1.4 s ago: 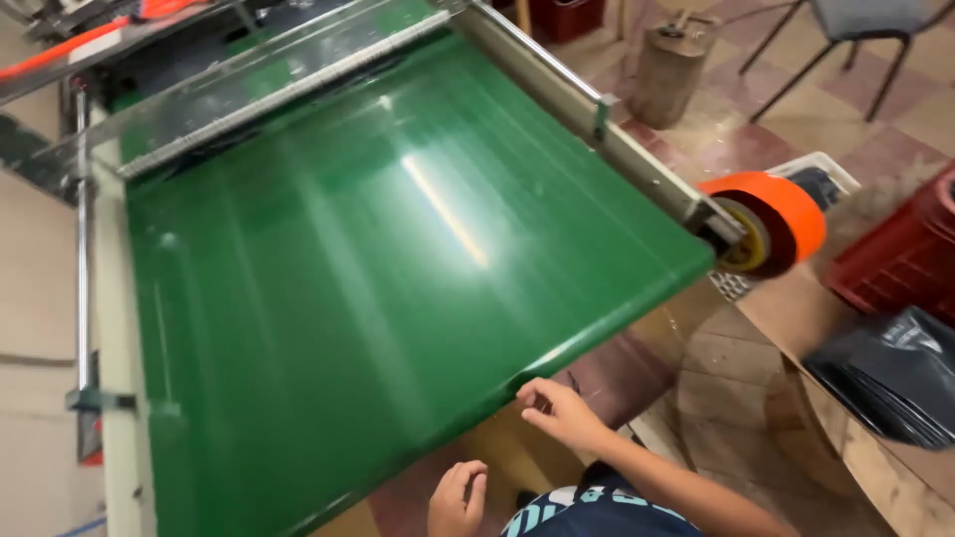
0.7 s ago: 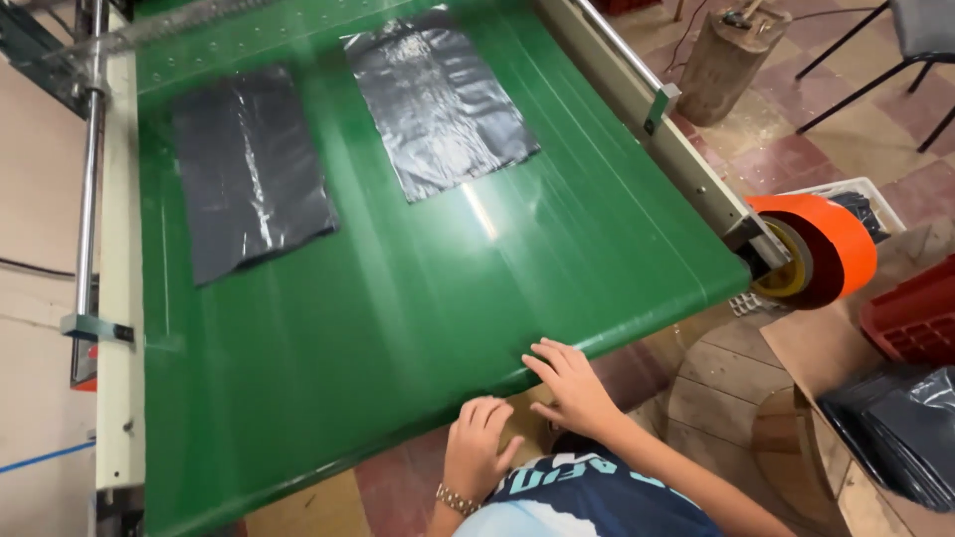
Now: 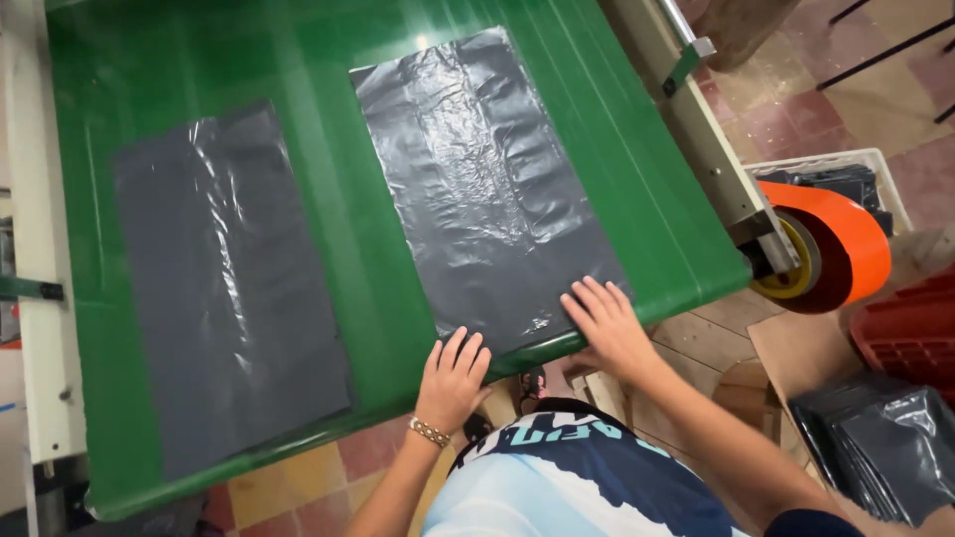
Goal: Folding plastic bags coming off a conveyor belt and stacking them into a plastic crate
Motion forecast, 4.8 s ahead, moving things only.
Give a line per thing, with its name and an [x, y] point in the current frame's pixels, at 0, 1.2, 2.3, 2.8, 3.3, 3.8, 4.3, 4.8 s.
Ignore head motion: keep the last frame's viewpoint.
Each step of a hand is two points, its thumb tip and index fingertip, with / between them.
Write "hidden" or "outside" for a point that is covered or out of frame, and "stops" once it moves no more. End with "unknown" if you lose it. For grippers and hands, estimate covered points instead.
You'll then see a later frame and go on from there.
dark grey plastic bag: [485, 194] [487, 186] [468, 140] [465, 133] [472, 133] [474, 150] [474, 177] [484, 174]
left hand: [490, 387]/[488, 349] [486, 343]/[484, 342] [402, 179]/[384, 202] [404, 222]/[394, 223] [461, 168]/[438, 145] [408, 129]/[441, 128] [400, 201]/[367, 183] [438, 231]/[435, 230]
right hand: [575, 359]/[561, 298] [603, 320]/[598, 309] [549, 126]/[572, 117] [557, 165]/[566, 136] [524, 96]/[528, 54] [497, 80]/[496, 67] [549, 179]/[540, 176] [478, 236]/[450, 196]

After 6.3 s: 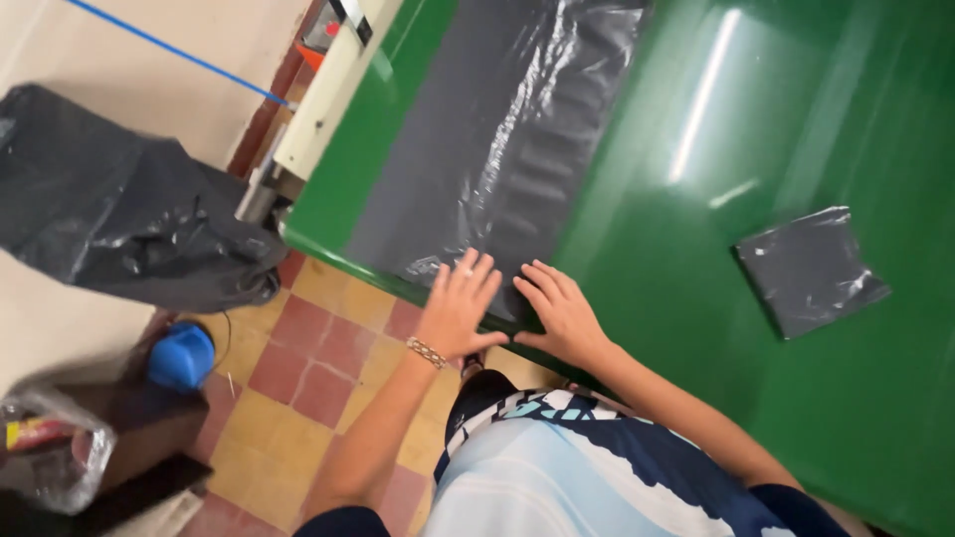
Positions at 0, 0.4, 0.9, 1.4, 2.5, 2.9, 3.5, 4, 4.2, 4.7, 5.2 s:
dark grey plastic bag: [507, 134] [492, 135] [487, 138] [491, 122] [543, 80] [541, 77] [519, 92] [522, 138] [525, 160] [545, 157] [785, 259]
left hand: [508, 341]/[499, 273] [498, 328]/[496, 278] [502, 315]/[496, 278] [496, 230]/[493, 238] [528, 78]/[537, 42] [508, 56]/[526, 31] [447, 102]/[449, 58] [477, 183]/[472, 184] [511, 101]/[506, 155] [536, 111]/[532, 100] [796, 213]/[815, 188]
right hand: [517, 340]/[514, 279] [497, 306]/[505, 262] [543, 275]/[550, 253] [494, 257]/[494, 254] [614, 30]/[644, 12] [615, 17]/[622, 7] [580, 152]/[571, 128] [473, 183]/[469, 154] [510, 201]/[500, 184] [552, 168]/[550, 168] [821, 296]/[883, 297]

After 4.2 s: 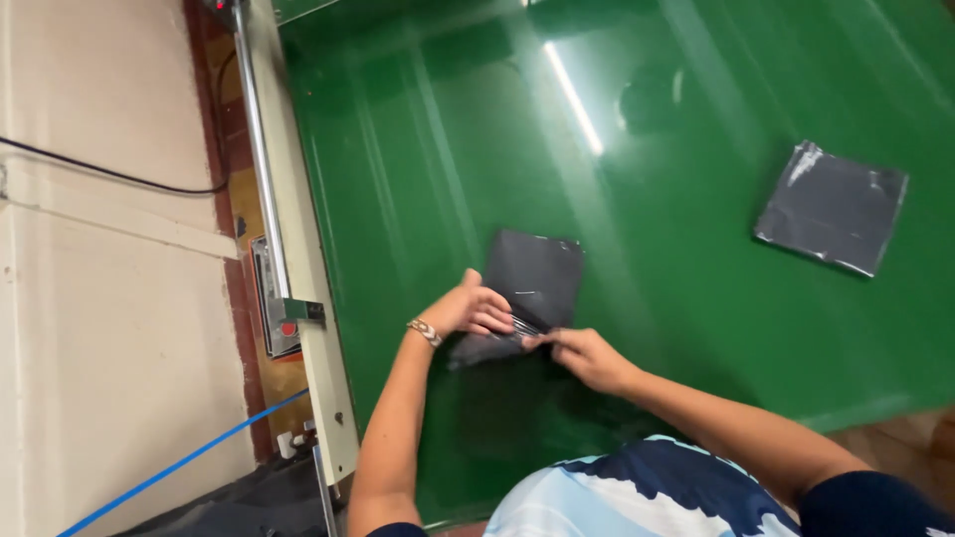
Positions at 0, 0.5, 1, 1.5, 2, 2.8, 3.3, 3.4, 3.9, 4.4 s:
dark grey plastic bag: [525, 298] [534, 274] [813, 206] [798, 200] outside outside outside outside outside outside
left hand: [479, 270]/[509, 309] [505, 261]/[495, 257] [790, 182]/[787, 154] [784, 179]/[755, 156] outside outside outside outside outside outside
right hand: [551, 351]/[530, 344] [550, 284]/[545, 281] [868, 219]/[916, 181] [874, 201]/[896, 169] outside outside outside outside outside outside

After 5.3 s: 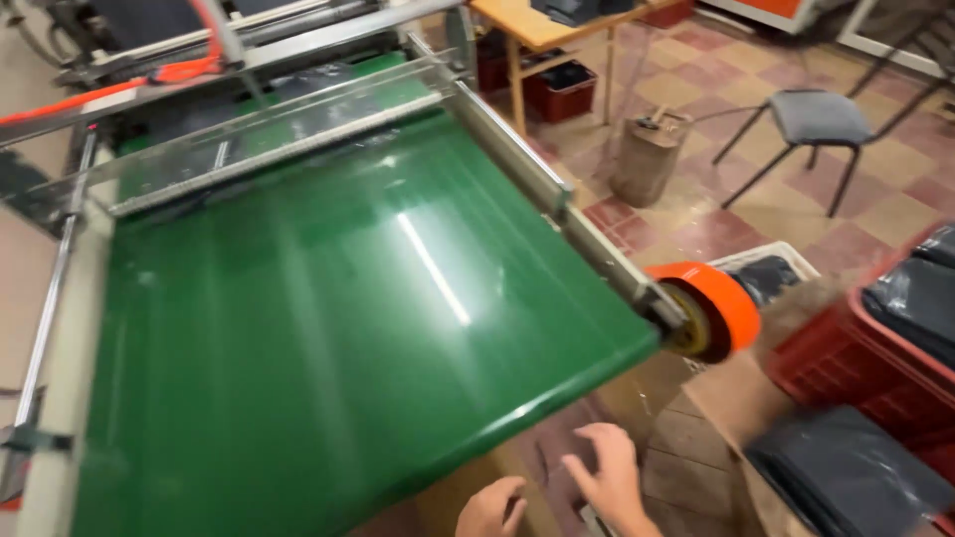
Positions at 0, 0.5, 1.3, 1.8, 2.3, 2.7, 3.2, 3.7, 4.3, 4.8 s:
dark grey plastic bag: hidden [336, 188] [336, 188] [417, 289] [427, 290] [430, 283] [417, 276] [411, 275] [427, 299] [446, 292]
left hand: [523, 503]/[523, 479] [398, 519]/[386, 489] [424, 463]/[431, 435] [436, 429]/[436, 432] [353, 260]/[351, 266] [352, 252]/[343, 252] [335, 266]/[379, 270] [392, 336]/[372, 310] [424, 309]/[435, 315] [403, 307]/[386, 304]
right hand: [568, 457]/[576, 434] [410, 491]/[404, 432] [508, 452]/[488, 388] [522, 409]/[519, 365] [455, 230]/[453, 217] [434, 226]/[438, 210] [444, 235]/[439, 228] [474, 284]/[465, 276] [447, 350]/[431, 350] [485, 304]/[484, 310]

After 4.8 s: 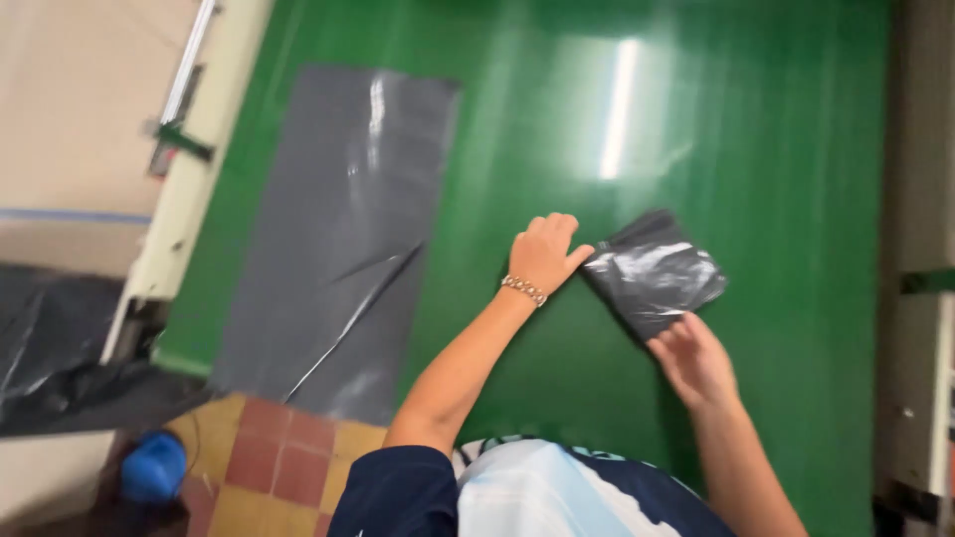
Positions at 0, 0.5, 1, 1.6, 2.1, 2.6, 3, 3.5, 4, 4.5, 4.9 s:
dark grey plastic bag: [343, 239] [354, 234] [330, 245] [339, 242] [347, 202] [394, 168] [396, 170] [378, 202] [369, 193] [363, 279] [408, 244]
left hand: [588, 250]/[573, 231] [354, 299]/[341, 289] [353, 361]/[366, 332] [353, 337]/[364, 302] [213, 338]/[223, 307] [302, 102]/[296, 106] [361, 145]/[363, 128] [257, 141]/[291, 149] [285, 215]/[283, 217] [340, 265]/[339, 284] [358, 224]/[344, 229]
right hand: [684, 314]/[676, 318] [456, 375]/[459, 339] [357, 444]/[352, 370] [327, 420]/[339, 389] [363, 280]/[367, 269] [426, 99]/[446, 90] [439, 108]/[453, 95] [402, 224]/[386, 216] [383, 235]/[372, 207] [317, 317]/[307, 305] [405, 265]/[403, 260]

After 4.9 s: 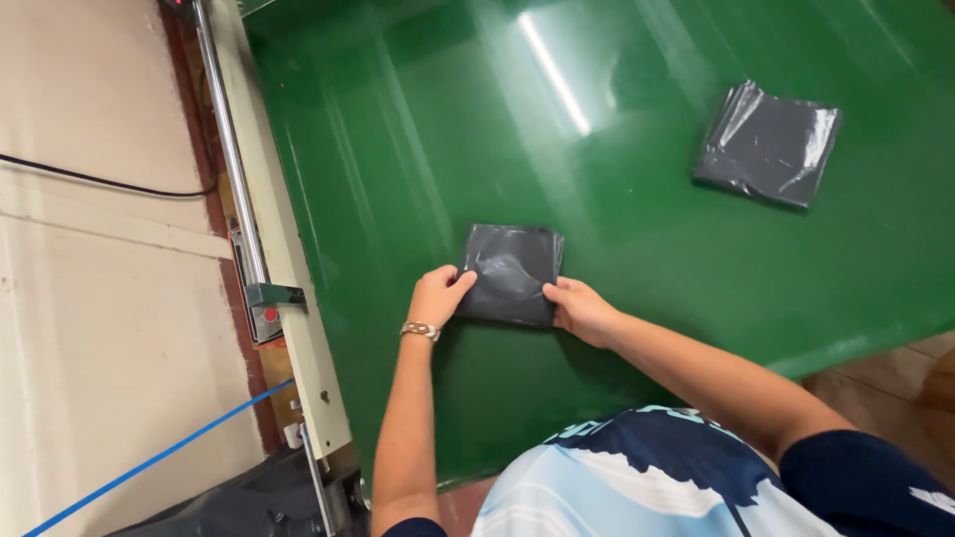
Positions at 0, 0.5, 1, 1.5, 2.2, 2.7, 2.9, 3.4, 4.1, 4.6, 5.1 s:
dark grey plastic bag: [510, 274] [604, 263] [789, 148] [761, 153] outside outside outside outside stops
left hand: [475, 277]/[462, 290] [570, 269]/[558, 266] [732, 133]/[710, 134] [715, 141]/[689, 129] outside outside outside outside outside outside outside
right hand: [539, 286]/[530, 285] [607, 277]/[618, 247] [814, 159]/[858, 116] [794, 166]/[838, 119] outside outside outside outside outside outside outside

